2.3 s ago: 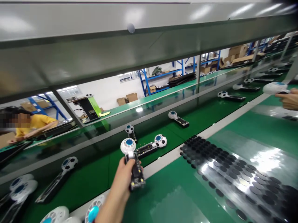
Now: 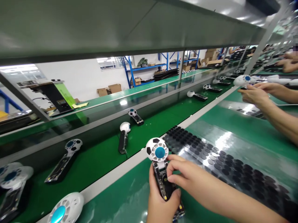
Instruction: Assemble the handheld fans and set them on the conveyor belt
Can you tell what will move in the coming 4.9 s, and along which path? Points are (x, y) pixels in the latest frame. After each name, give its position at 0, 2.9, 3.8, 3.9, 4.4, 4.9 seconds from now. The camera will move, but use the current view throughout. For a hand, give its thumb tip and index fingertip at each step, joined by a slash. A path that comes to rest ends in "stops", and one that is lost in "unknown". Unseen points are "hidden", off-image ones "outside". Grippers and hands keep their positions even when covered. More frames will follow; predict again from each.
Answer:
soccer-ball pattern handheld fan: (162, 175) (117, 142) (142, 182) (146, 189) (149, 184) (148, 181)
left hand: (175, 187)/(153, 165) (120, 139)/(128, 145) unknown
right hand: (171, 176)/(170, 181) outside/(156, 206) (173, 211)/outside (164, 187)/(167, 198) (160, 182)/(160, 191) (161, 184)/(160, 192)

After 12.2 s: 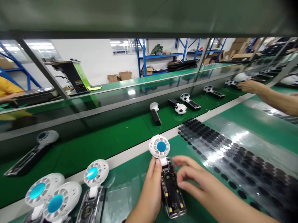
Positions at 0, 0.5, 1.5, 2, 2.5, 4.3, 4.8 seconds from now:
white-headed handheld fan: (167, 176) (166, 174) hidden hidden (156, 154) (170, 107) (170, 107)
soccer-ball pattern handheld fan: (177, 107) (177, 107) (177, 107) (190, 95) (226, 94) (173, 186) (176, 177)
left hand: (158, 159)/(164, 155) (156, 160)/(158, 151) unknown
right hand: (180, 186)/(183, 194) (172, 173)/(173, 179) (186, 120)/(185, 115) (190, 101)/(192, 99) (222, 94)/(224, 89) unknown

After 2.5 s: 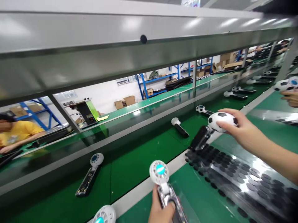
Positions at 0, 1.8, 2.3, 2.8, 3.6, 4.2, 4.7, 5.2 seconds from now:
white-headed handheld fan: (166, 192) (169, 139) stops
soccer-ball pattern handheld fan: (212, 129) outside outside outside outside (176, 212) (133, 154) (126, 156)
white-headed handheld fan: (90, 174) (90, 174) (90, 174) (90, 174) (90, 174) (90, 174) (90, 174) (164, 139)
left hand: (174, 194)/(157, 181) (172, 201)/(175, 199) (176, 206)/(178, 194) (176, 208)/(176, 195) (179, 212)/(176, 204) (183, 215)/(161, 193) (133, 146)/(131, 143) (160, 137)/(159, 137)

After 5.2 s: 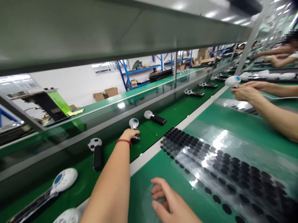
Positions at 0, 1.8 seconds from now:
white-headed handheld fan: (135, 130) (144, 222)
left hand: (139, 129)/(139, 130) (139, 212)/(145, 199)
right hand: (156, 205)/(150, 185) outside

